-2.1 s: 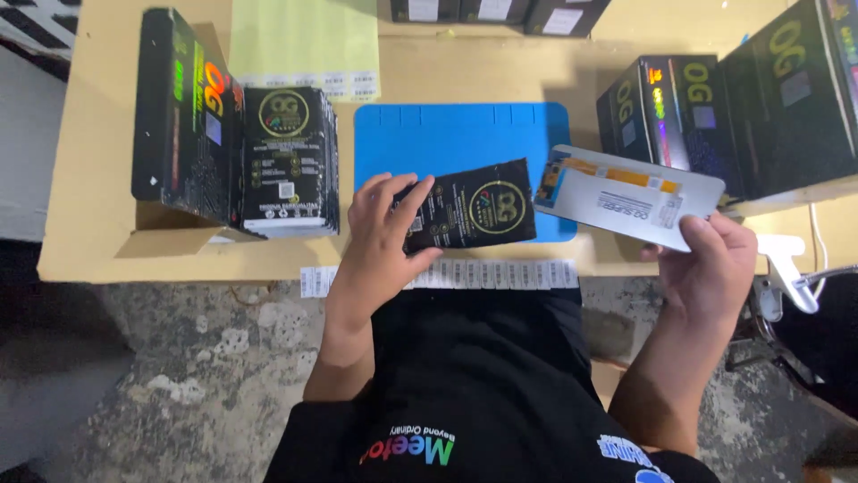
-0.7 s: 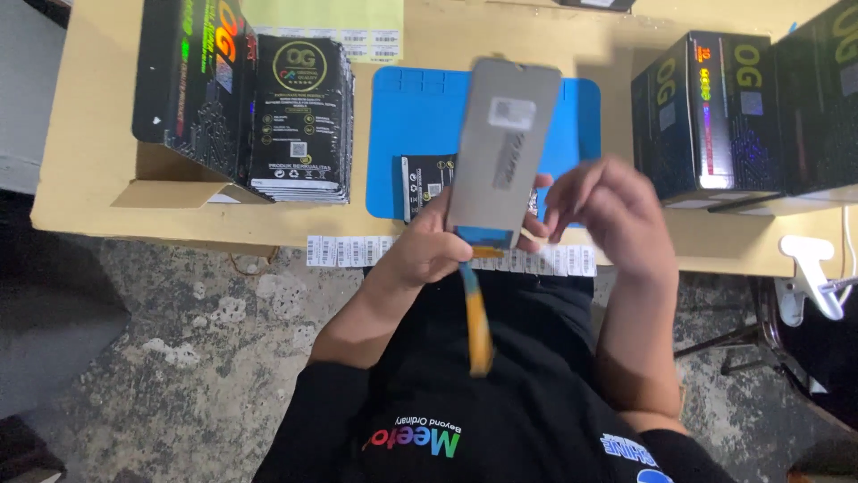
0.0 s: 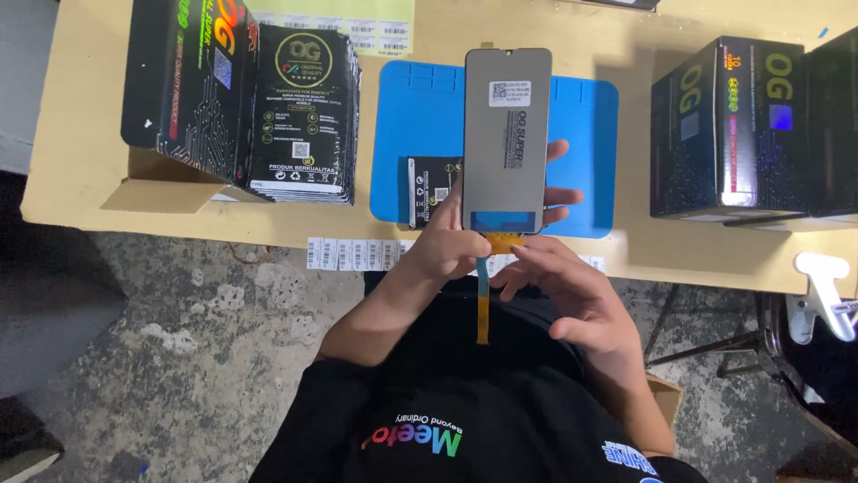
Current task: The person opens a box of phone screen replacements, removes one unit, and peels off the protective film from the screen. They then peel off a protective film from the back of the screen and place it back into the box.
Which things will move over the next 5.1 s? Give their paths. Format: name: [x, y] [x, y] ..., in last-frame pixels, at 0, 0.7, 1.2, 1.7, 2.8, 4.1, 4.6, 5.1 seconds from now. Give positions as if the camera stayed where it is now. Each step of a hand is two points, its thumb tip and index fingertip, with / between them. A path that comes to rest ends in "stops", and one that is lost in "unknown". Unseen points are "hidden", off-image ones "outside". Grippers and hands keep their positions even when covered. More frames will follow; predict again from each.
phone replacement screen: [507, 141] [514, 148] [511, 150] [503, 153] [509, 153] [515, 154] [509, 148] [536, 172]
left hand: [501, 243]/[529, 126] [502, 258]/[520, 119] [498, 259]/[512, 125] [494, 271]/[514, 141] [496, 267]/[511, 142] [495, 233]/[540, 141] [487, 227]/[528, 137] [522, 284]/[541, 188]
right hand: [552, 327]/[514, 250] [548, 297]/[523, 244] [534, 282]/[522, 264] [526, 306]/[542, 291] [529, 299]/[515, 256] [509, 326]/[481, 290] [522, 392]/[486, 357] [528, 308]/[527, 273]

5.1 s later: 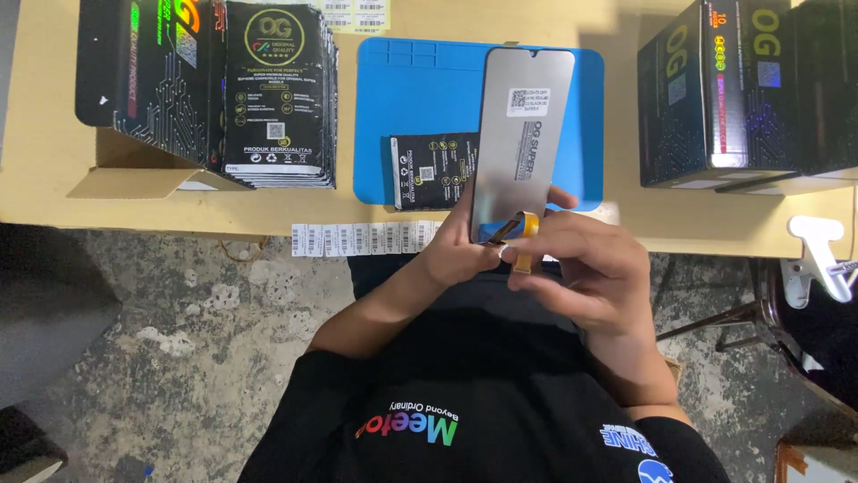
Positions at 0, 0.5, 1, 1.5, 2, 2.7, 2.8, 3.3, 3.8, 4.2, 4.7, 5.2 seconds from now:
phone replacement screen: [520, 144] [524, 143] [518, 139] [496, 137] [494, 138] [489, 135] [490, 135] [489, 134] [491, 135] [495, 136] [494, 128] [501, 131]
left hand: [511, 259]/[526, 160] [517, 254]/[523, 155] [502, 221]/[496, 146] [501, 212]/[471, 133] [500, 217]/[475, 137] [502, 220]/[469, 139] [501, 221]/[470, 142] [498, 226]/[471, 142] [494, 221]/[469, 138] [491, 212]/[471, 132] [496, 208]/[479, 127] [509, 209]/[491, 121]
right hand: [516, 282]/[514, 245] [513, 278]/[511, 258] [525, 216]/[524, 198] [481, 232]/[572, 135] [488, 231]/[548, 139] [479, 240]/[545, 138] [486, 239]/[548, 138] [500, 236]/[550, 139] [518, 236]/[548, 146] [520, 237]/[545, 149] [520, 228]/[550, 154] [527, 228]/[562, 162]

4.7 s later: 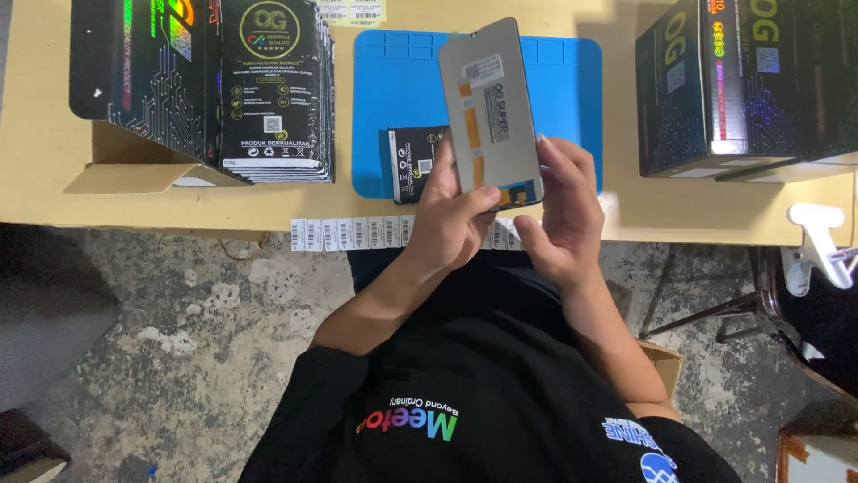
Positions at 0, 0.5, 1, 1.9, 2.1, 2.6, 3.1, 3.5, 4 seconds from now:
phone replacement screen: [491, 117] [498, 119] [528, 140] [546, 185] [550, 196] [552, 206] [556, 212] [549, 152] [560, 131]
left hand: [494, 197]/[476, 116] [507, 198]/[487, 110] [521, 200]/[536, 137] [528, 262]/[562, 167] [524, 274]/[564, 176] [527, 274]/[561, 175] [524, 269]/[556, 174] [529, 218]/[502, 125] [550, 251]/[543, 157]
right hand: [518, 217]/[547, 141] [526, 216]/[559, 148] [486, 233]/[547, 152] [550, 229]/[527, 222] [561, 199]/[541, 206] [606, 182]/[573, 164] [616, 208]/[557, 137] [611, 128]/[623, 73] [567, 131]/[585, 60]

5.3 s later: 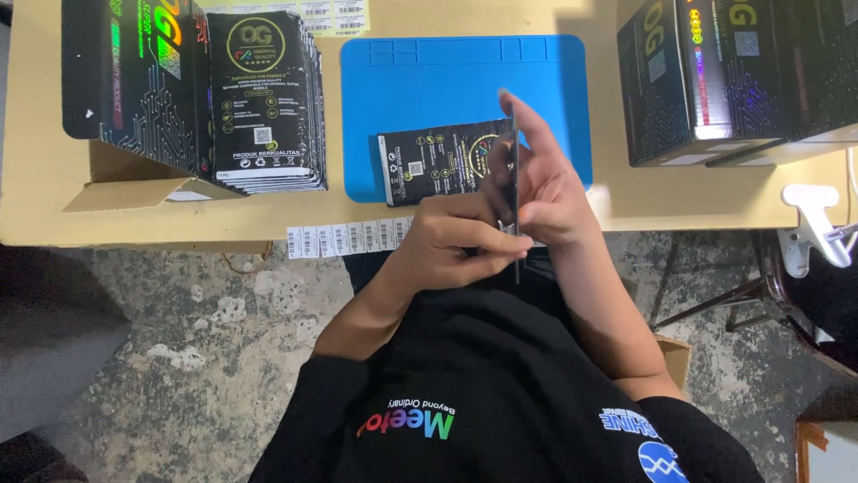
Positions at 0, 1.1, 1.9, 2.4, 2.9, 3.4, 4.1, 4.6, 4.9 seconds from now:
phone replacement screen: [507, 181] [492, 199] [545, 144] [558, 140] [515, 108] [535, 117] [508, 103] [501, 116] [558, 157]
printed clear protective film: hidden hidden hidden hidden [515, 108] [535, 117] [486, 145] [548, 234] [571, 231]
left hand: [521, 252]/[525, 249] [472, 191]/[471, 153] [502, 231]/[519, 228] [493, 204]/[503, 206] [465, 191]/[458, 179] [480, 197]/[487, 176] [476, 200]/[481, 187] [469, 205]/[474, 189] [476, 227]/[495, 191]
right hand: [523, 219]/[508, 100] [479, 236]/[497, 110] [532, 156]/[580, 73] [557, 141]/[597, 85] [599, 116]/[597, 67] [631, 67]/[627, 63] [477, 182]/[479, 189] [624, 254]/[621, 252] [673, 226]/[664, 225]

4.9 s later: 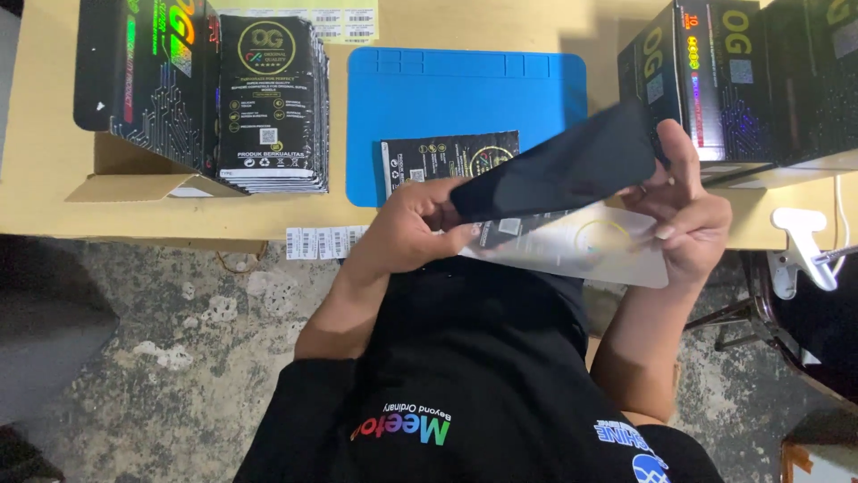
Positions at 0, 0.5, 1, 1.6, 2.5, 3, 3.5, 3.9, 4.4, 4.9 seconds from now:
phone replacement screen: [556, 168] [536, 161] [530, 160] [543, 162] [529, 181] [522, 200] [529, 197] [531, 202] [530, 228] [529, 195]
printed clear protective film: [566, 241] [534, 214] [538, 214] [542, 205] [533, 186] [524, 203] [531, 190] [535, 182] [550, 212] [538, 199]
left hand: [474, 233]/[493, 199] [449, 178]/[449, 107] [444, 183]/[450, 124] [447, 175]/[456, 121] [439, 176]/[459, 134] [440, 196]/[463, 165] [455, 176]/[479, 161] [451, 174]/[477, 163] [466, 202]/[486, 181] [455, 181]/[473, 159]
right hand: [665, 240]/[657, 239] [618, 240]/[620, 236] [616, 239]/[614, 234] [628, 237]/[632, 231] [611, 215]/[620, 225] [612, 216]/[612, 222] [625, 175]/[624, 179] [629, 173]/[631, 177] [658, 187]/[654, 200] [632, 213]/[628, 228]

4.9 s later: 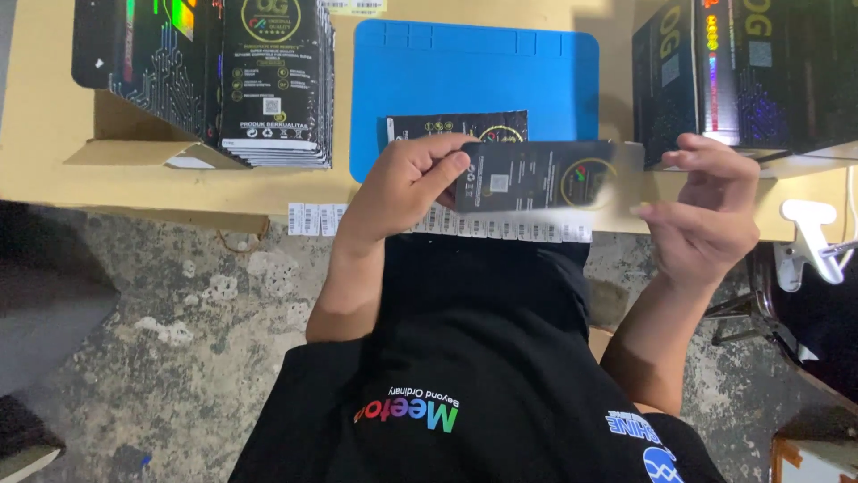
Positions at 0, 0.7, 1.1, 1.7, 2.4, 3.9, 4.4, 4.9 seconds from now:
phone replacement screen: [540, 176] [539, 82] [550, 86] [551, 84] [549, 81] [542, 102] [586, 80] [589, 83]
printed clear protective film: [550, 180] [539, 82] [550, 86] [551, 84] [549, 81] [542, 102] [586, 80] [589, 83]
left hand: [465, 159]/[484, 138] [476, 150]/[473, 118] [484, 162]/[482, 132] [480, 165]/[472, 142] [507, 169]/[514, 128] [483, 147]/[508, 120] [520, 154]/[535, 113] [492, 148]/[535, 124]
right hand: [645, 197]/[640, 213] [507, 242]/[515, 152] [488, 249]/[484, 158] [653, 105]/[684, 13] [522, 172]/[525, 150] [516, 186]/[515, 167] [545, 169]/[543, 158] [548, 172]/[548, 156]

